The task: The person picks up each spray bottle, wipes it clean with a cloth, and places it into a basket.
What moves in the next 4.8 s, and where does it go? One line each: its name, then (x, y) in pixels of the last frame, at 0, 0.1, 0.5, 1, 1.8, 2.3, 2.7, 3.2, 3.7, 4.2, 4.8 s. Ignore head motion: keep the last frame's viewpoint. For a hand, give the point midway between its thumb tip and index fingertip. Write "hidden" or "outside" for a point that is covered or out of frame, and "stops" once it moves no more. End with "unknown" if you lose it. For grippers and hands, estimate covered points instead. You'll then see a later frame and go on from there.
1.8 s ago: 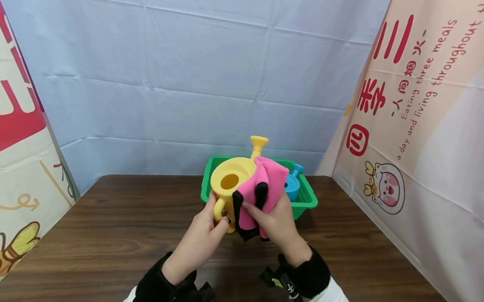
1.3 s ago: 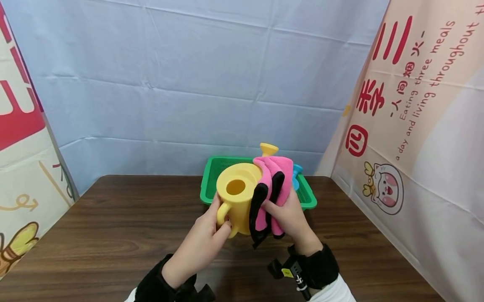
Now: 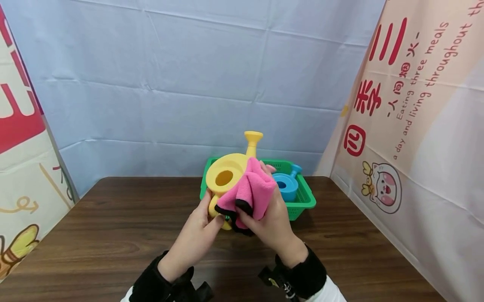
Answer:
yellow watering can: (229, 180) (228, 178) (222, 170) (225, 171) (223, 167) (231, 172) (238, 179) (232, 179) (220, 174) (227, 178) (237, 185)
pink cloth with black trim: (249, 194) (252, 191) (257, 188) (268, 192) (254, 201) (265, 200) (266, 199) (267, 197) (247, 209) (257, 203) (273, 199)
left hand: (227, 195) (225, 193) (220, 189) (221, 191) (216, 189) (223, 193) (229, 197) (225, 194) (217, 190) (223, 193) (229, 200)
right hand: (251, 190) (251, 192) (254, 194) (261, 196) (247, 201) (264, 195) unknown

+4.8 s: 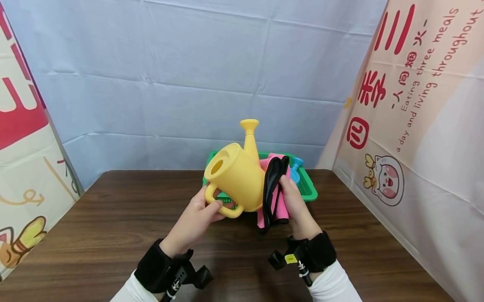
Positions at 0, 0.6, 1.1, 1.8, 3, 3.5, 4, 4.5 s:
yellow watering can: (237, 176) (247, 197) (235, 188) (244, 197) (235, 177) (246, 195) (239, 188) (238, 184)
pink cloth with black trim: (274, 190) (280, 190) (267, 184) (276, 177) (275, 185) (285, 188) (279, 203) (281, 202)
left hand: (229, 190) (238, 201) (228, 195) (230, 198) (223, 185) (230, 195) (225, 190) (223, 185)
right hand: (278, 177) (279, 172) (267, 181) (276, 175) (275, 170) (286, 172) (275, 184) (276, 184)

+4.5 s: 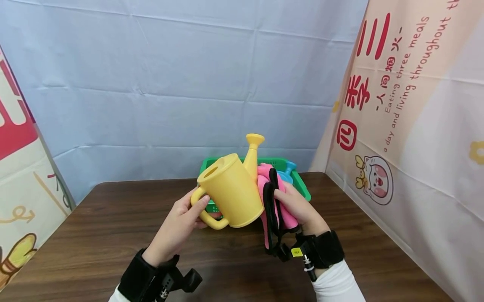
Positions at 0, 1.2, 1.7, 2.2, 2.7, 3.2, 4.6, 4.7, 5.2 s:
yellow watering can: (231, 191) (230, 195) (233, 198) (234, 198) (224, 189) (220, 188) (225, 210) stops
pink cloth with black trim: (275, 206) (270, 211) (276, 197) (273, 197) (265, 201) (260, 195) (272, 185) (275, 185) (278, 191)
right hand: (269, 189) (266, 187) (286, 177) (281, 178) (266, 186) (266, 185) (278, 179) stops

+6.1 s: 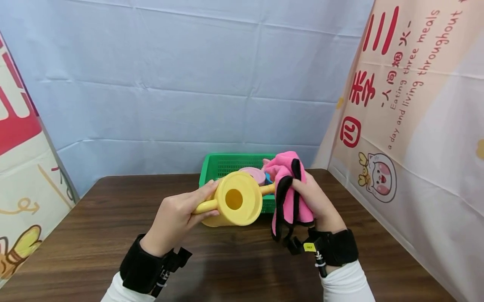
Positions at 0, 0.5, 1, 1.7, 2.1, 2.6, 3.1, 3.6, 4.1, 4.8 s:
yellow watering can: (235, 200) (225, 180) (219, 181) (216, 183) (224, 189) (234, 193) (220, 177) (224, 175) (237, 193) (222, 176)
pink cloth with black trim: (289, 190) (287, 184) (274, 186) (237, 191) (249, 186) (265, 185) (238, 189) (240, 191) (268, 183) (241, 189)
left hand: (222, 199) (195, 176) (204, 182) (218, 187) (219, 192) (222, 194) (219, 192) (226, 194) (229, 198) (223, 193)
right hand: (283, 173) (287, 176) (280, 173) (242, 185) (249, 181) (266, 171) (244, 184) (247, 185) (266, 171) (246, 184)

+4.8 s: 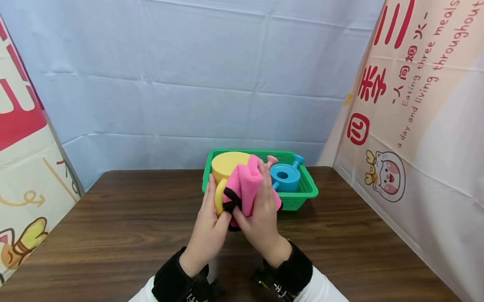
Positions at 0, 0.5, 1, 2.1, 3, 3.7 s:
yellow watering can: (226, 174) (231, 178) (232, 186) (238, 197) (216, 177) hidden
pink cloth with black trim: (245, 187) (254, 185) (266, 182) (264, 190) (251, 190) hidden
left hand: (226, 190) (228, 192) (219, 187) (240, 195) (195, 169) unknown
right hand: (251, 182) (255, 179) (262, 177) (267, 185) (252, 189) unknown

